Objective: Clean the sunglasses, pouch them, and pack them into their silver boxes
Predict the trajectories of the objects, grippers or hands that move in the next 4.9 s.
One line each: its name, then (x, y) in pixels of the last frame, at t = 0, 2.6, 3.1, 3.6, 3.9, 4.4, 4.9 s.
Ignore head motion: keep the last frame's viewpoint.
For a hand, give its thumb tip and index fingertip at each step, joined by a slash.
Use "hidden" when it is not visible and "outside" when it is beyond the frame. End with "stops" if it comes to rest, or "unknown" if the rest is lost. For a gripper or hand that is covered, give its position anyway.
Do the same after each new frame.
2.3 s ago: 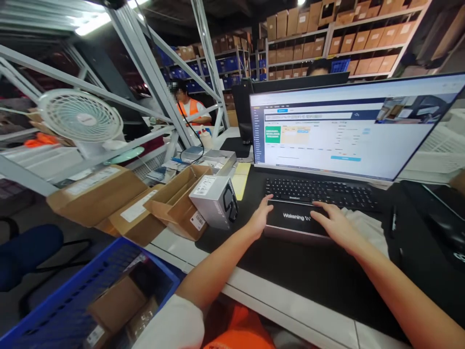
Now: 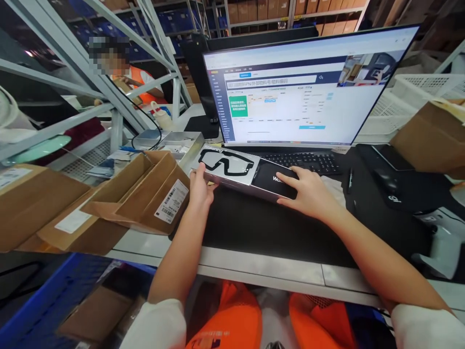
silver sunglasses box sleeve: (228, 168) (287, 199) (284, 201) (282, 236) (275, 232) stops
gray handheld barcode scanner: (443, 240) outside (452, 251) outside stops
left hand: (203, 160)/(202, 168) (269, 207)/(260, 181) (267, 214)/(264, 183) (264, 239)/(272, 206) (256, 175)/(257, 168) (266, 171)/(261, 163) (265, 169)/(259, 162)
right hand: (279, 197)/(277, 173) outside (421, 243)/(425, 243) unknown

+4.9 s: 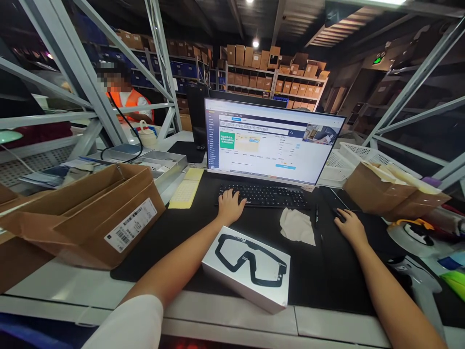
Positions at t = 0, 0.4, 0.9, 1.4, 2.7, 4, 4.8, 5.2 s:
right hand: (337, 217)/(338, 210) (334, 209)/(336, 201) (252, 198)/(252, 197) (255, 200)/(254, 194) (255, 196)/(256, 187) (253, 196)/(256, 189) (255, 196)/(257, 191) (247, 200)/(249, 192)

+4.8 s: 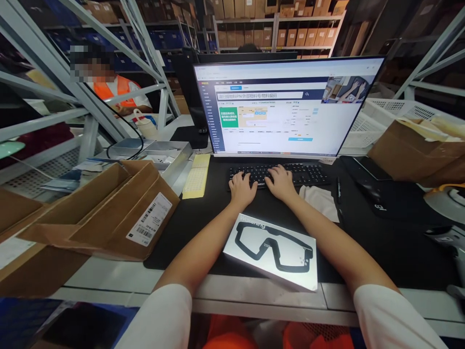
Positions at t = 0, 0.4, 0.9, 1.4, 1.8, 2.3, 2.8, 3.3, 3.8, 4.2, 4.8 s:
right hand: (267, 177)/(269, 170) (259, 182)/(260, 172) (263, 182)/(261, 177) (267, 178)/(266, 173) (269, 178)/(267, 174) (340, 178)/(336, 179) (284, 176)/(284, 171) (282, 171)/(284, 165) (263, 182)/(260, 178) (257, 184)/(256, 180) (288, 177)/(288, 181)

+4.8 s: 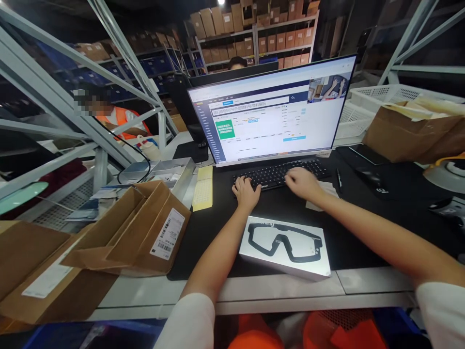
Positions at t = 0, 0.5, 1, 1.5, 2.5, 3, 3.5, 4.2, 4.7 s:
silver sunglasses box sleeve: (284, 246) (284, 246) (287, 246) (238, 194) (268, 205) (267, 203) (275, 216) (263, 214) (261, 214)
gray handheld barcode scanner: (452, 209) (452, 209) (452, 209) (452, 209) hidden hidden (411, 252) (447, 206) (447, 206)
black computer mouse: (371, 178) (366, 172) (367, 171) (378, 170) (369, 176) (369, 176) (369, 176) (369, 176) (365, 171)
left hand: (258, 184)/(251, 180) (254, 170)/(253, 166) (278, 272)/(280, 215) (234, 213)/(226, 191) (260, 237)/(236, 199) (266, 232)/(240, 196) (271, 237)/(248, 204) (255, 233)/(252, 209) (236, 203)/(236, 196)
right hand: (289, 174)/(289, 179) (358, 173)/(361, 163) (360, 174)/(359, 167) (366, 168)/(368, 163) (431, 190)/(430, 186) unknown

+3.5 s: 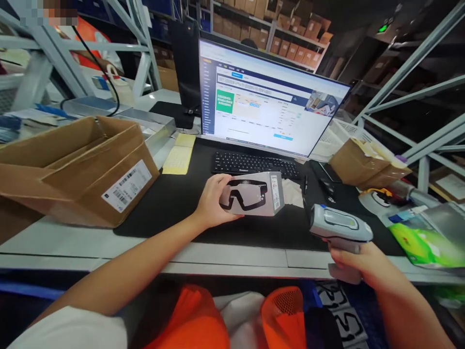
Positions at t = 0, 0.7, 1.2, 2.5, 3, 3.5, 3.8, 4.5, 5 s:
silver sunglasses box sleeve: (251, 194) (239, 192) stops
gray handheld barcode scanner: (343, 236) (364, 220) stops
left hand: (242, 213)/(232, 176) (227, 207)/(230, 186) (217, 176)/(216, 170) (209, 168)/(216, 173) stops
right hand: (329, 249)/(326, 244) (339, 194)/(343, 196) (321, 184)/(327, 180) stops

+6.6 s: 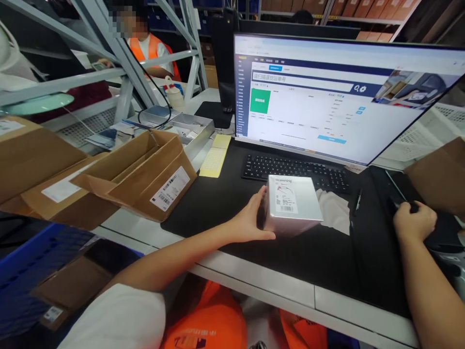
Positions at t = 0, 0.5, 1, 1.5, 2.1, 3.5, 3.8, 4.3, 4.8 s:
yellow sticker sheet: (216, 155) (220, 153) (216, 144) (261, 144) (266, 135) (225, 133) (210, 122) (212, 148) (216, 156)
left hand: (273, 245)/(265, 187) (231, 146)/(217, 143) (223, 134)/(217, 126) (263, 143)/(259, 127) (262, 155)/(265, 128) (224, 121)/(221, 100) (211, 116)/(209, 98) (212, 134)/(213, 128) (238, 128)/(231, 122)
right hand: (406, 204)/(414, 201) (405, 204)/(411, 200) (400, 203)/(405, 201) (282, 150)/(281, 160) (274, 146)/(275, 156) (303, 170)/(299, 176) (311, 204)/(314, 214) (303, 225)/(298, 202) (301, 223)/(304, 206)

